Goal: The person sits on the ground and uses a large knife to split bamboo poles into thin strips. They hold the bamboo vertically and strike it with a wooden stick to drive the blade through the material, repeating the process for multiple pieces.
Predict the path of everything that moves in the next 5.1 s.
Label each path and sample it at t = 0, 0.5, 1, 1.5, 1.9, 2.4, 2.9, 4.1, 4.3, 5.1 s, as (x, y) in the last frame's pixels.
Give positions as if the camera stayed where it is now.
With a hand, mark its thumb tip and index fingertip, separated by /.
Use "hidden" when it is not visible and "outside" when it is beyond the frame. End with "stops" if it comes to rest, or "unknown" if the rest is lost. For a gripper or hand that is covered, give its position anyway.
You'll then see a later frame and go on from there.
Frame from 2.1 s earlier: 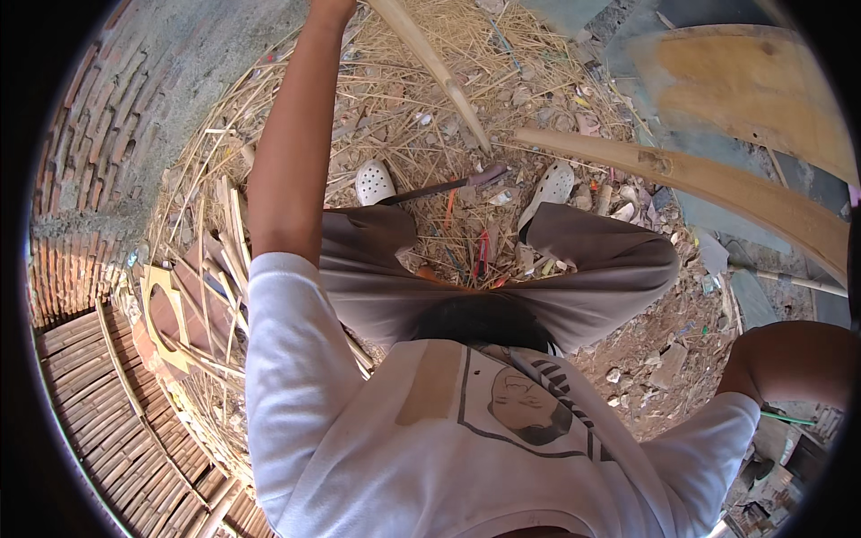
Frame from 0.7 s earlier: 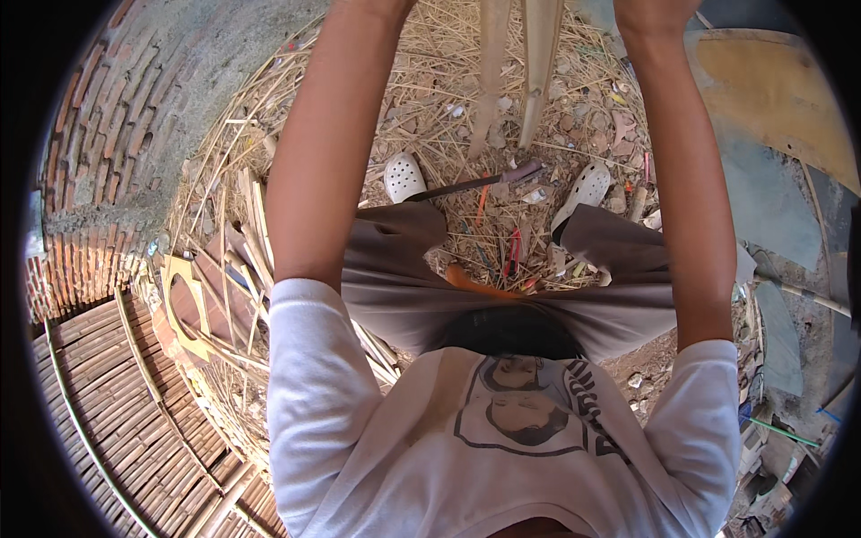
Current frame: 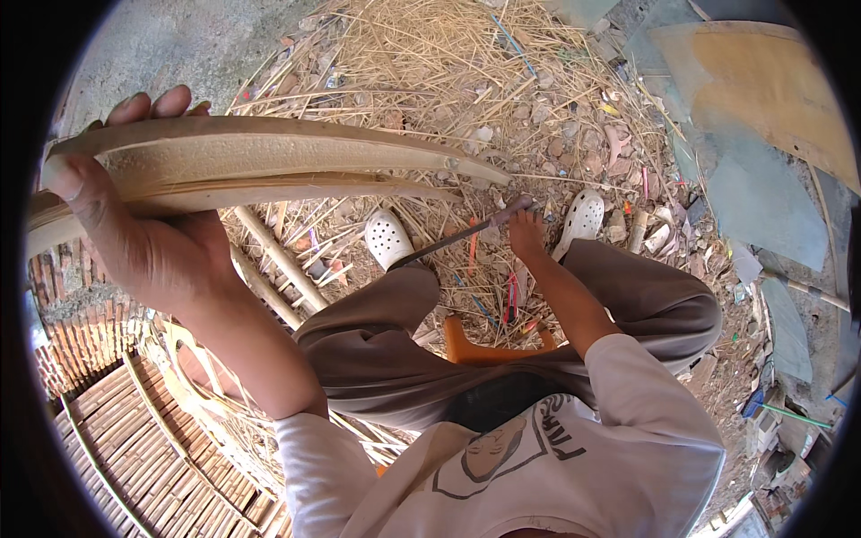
machete with pinkish handle: (471, 231) (455, 242) (477, 267) (714, 317) (786, 451) hidden hidden hidden hidden hidden
split bamboo length: (242, 196) (209, 111) (272, 69) hidden (794, 226) (742, 227) (738, 224) (730, 232) (734, 238) (725, 233)
split bamboo half: (282, 145) (333, 93) (391, 34) (412, 152) stops
left hand: (67, 186)/(111, 123) (135, 20)/(160, 27) unknown
right hand: (515, 233)/(513, 214) (509, 229)/(498, 207) (536, 270)/(535, 255) (661, 363)/(673, 353) (707, 380)/(713, 373) (682, 462)/(705, 438) (682, 453)/(702, 432) (684, 457)/(704, 440) (712, 447)/(729, 439) (649, 512)/(668, 498)

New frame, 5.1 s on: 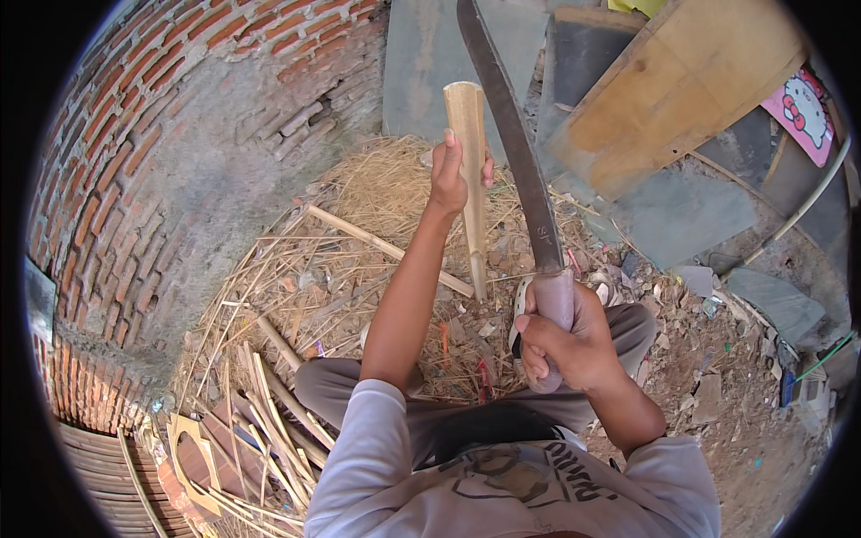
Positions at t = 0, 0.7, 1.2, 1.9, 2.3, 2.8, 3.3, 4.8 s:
machete with pinkish handle: (529, 188) (550, 172) (525, 180) (522, 182) (521, 179) (516, 180) (525, 179) (486, 226)
split bamboo length: (472, 188) (478, 187) (476, 188) (477, 188) (477, 188) (475, 189) (478, 188) (454, 201)
left hand: (444, 132)/(484, 151) (471, 142)/(487, 156) (476, 145)/(486, 154) (478, 145)/(486, 152) (478, 146)/(485, 154) (475, 147)/(484, 156) (479, 147)/(485, 155) (435, 189)/(407, 160)
right hand: (521, 320)/(533, 309) (533, 307)/(545, 297) (526, 310)/(535, 301) (527, 310)/(536, 302) (522, 320)/(532, 313) (519, 321)/(529, 311) (521, 317)/(530, 307) (484, 336)/(486, 331)

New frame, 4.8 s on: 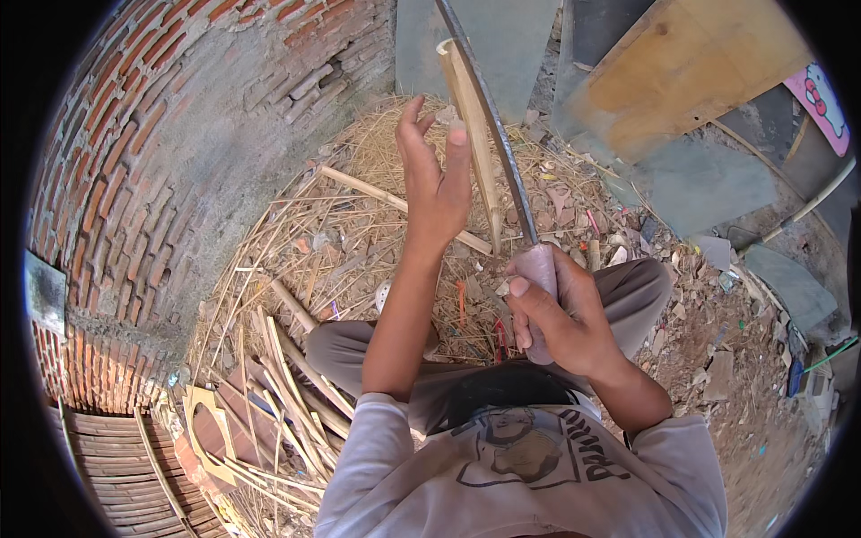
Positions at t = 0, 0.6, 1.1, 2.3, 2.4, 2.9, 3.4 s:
machete with pinkish handle: (511, 168) (525, 146) (525, 145) (476, 172) (467, 173) (462, 171) (437, 154)
split bamboo length: (478, 141) (485, 137) (490, 139) (484, 127) (496, 125) (517, 119) (499, 110)
thick round wooden stick: (593, 256) (593, 256) (593, 256) (593, 256) (593, 256) (605, 294) (610, 314)
left hand: (457, 130)/(426, 104) (487, 89)/(494, 100) (498, 93)/(498, 101) (483, 317)/(512, 297) (453, 320)/(495, 311) (423, 318)/(470, 321) (387, 306)/(443, 314)
right hand: (508, 285)/(510, 281) (533, 273)/(532, 276) (533, 273)/(532, 276) (532, 263)/(536, 215) (618, 216)/(622, 186) (583, 372)/(599, 378) (601, 335)/(611, 334)

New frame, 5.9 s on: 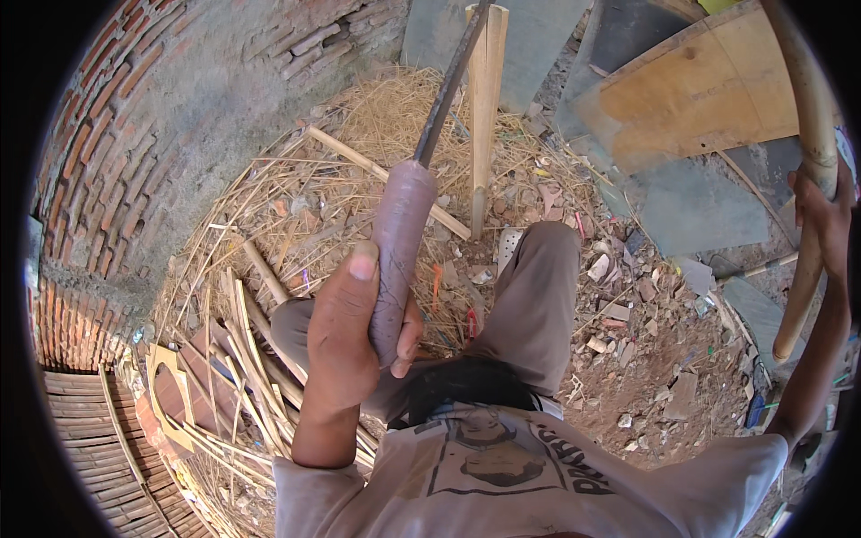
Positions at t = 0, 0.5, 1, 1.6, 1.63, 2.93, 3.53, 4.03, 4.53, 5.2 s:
machete with pinkish handle: (424, 155) (443, 182) (463, 179) (534, 167) (545, 171) (478, 224) (528, 212) (495, 229) (496, 248) (491, 252)
split bamboo length: (483, 121) (486, 126) (491, 107) (517, 117) (524, 117) (440, 168) (489, 161) (473, 155) (481, 172) (495, 153)
thick round wooden stick: (818, 161) (670, 181) (604, 309) hidden hidden hidden hidden hidden hidden hidden
left hand: (347, 248)/(405, 279) (375, 261)/(412, 289) (408, 270)/(446, 292) (505, 300)/(520, 305) (514, 300)/(527, 301) (476, 41)/(455, 48) (541, 43)/(535, 27) (530, 57)/(511, 31) (543, 39)/(530, 24) (566, 56)/(553, 40)
right hand: (795, 177)/(796, 153) (691, 277)/(690, 246) (586, 356)/(600, 348) (612, 288)/(612, 283) (611, 283)/(610, 276) (451, 325)/(467, 317) (504, 290)/(512, 290) (478, 337)/(490, 327) (477, 306)/(484, 304) (458, 321)/(470, 315)

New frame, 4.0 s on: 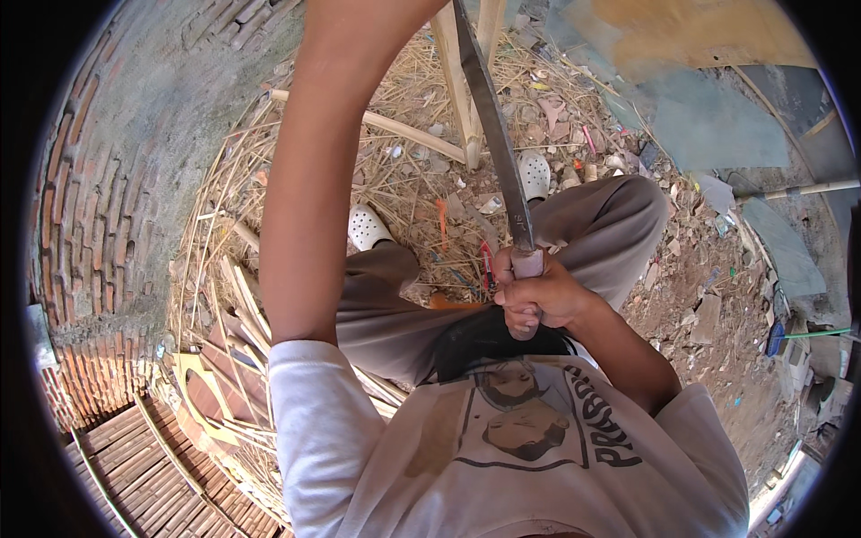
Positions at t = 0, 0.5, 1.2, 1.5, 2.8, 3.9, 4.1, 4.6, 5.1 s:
machete with pinkish handle: (504, 161) (508, 179) (502, 188) (499, 189) (398, 107) (393, 96) (384, 96) (397, 111) (412, 124)
split bamboo length: (460, 74) (476, 94) (492, 67) (498, 79) (413, 25) (426, 19) (406, 31) (419, 31) (441, 26)
thick round wooden stick: hidden hidden hidden hidden hidden (615, 149) (690, 56) (626, 85) (627, 166)
thin bamboo strip: hidden hidden hidden hidden (429, 3) outside (414, 0) outside outside
left hand: outside outside outside outside (372, 200)/(344, 210) (367, 164)/(344, 178) (353, 172)/(333, 186) (366, 190)/(340, 204) (377, 190)/(352, 203)
right hand: (500, 295)/(512, 281) (493, 249)/(502, 247) (474, 274)/(487, 266) (459, 284)/(472, 275) (659, 198)/(665, 193) (654, 208)/(652, 189) (714, 194)/(714, 172) (683, 212)/(676, 185) (656, 244)/(655, 223)

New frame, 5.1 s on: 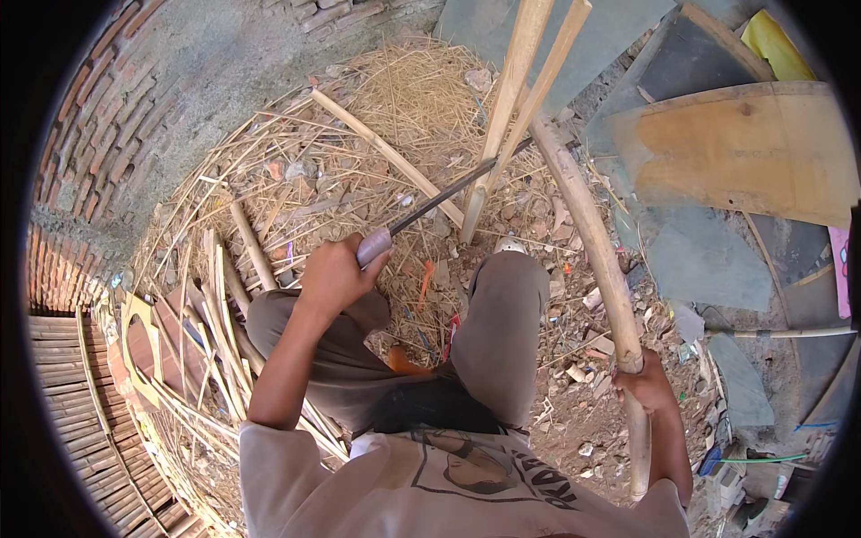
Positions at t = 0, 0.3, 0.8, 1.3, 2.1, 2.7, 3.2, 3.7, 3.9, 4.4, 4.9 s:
machete with pinkish handle: (440, 198) (440, 201) (446, 201) (432, 208) (428, 237) (465, 256) (487, 269) (455, 254) (465, 276) (464, 273) (485, 266)
split bamboo length: (503, 114) (501, 125) (506, 130) (478, 130) (437, 118) (452, 120) (480, 117) (432, 121) (440, 134) (416, 119) (174, 164)
thick round wooden stick: (615, 296) (741, 364) (778, 318) (660, 238) (583, 331) hidden hidden hidden hidden hidden hidden
thin bamboo strip: (538, 94) (531, 115) (534, 122) (498, 123) (399, 151) (432, 140) (481, 129) (488, 134) (511, 141) (512, 133) (600, 250)
left hand: (385, 248)/(358, 249) (389, 257)/(362, 257) (392, 260)/(367, 258) (383, 261)/(356, 261) (417, 285)/(397, 283) (484, 300)/(463, 296) (450, 222)/(405, 176) (420, 23)/(444, 42) (414, 26)/(436, 52) (385, 2)/(403, 30) unknown
right hand: (617, 371)/(622, 352) (728, 348)/(743, 332) (714, 351)/(728, 326) (648, 350)/(652, 332) (553, 396)/(565, 392) (600, 360)/(609, 351) (474, 303)/(476, 309) (443, 317)/(451, 321) (452, 303)/(455, 308) (456, 307)/(459, 311) (464, 304)/(467, 308)

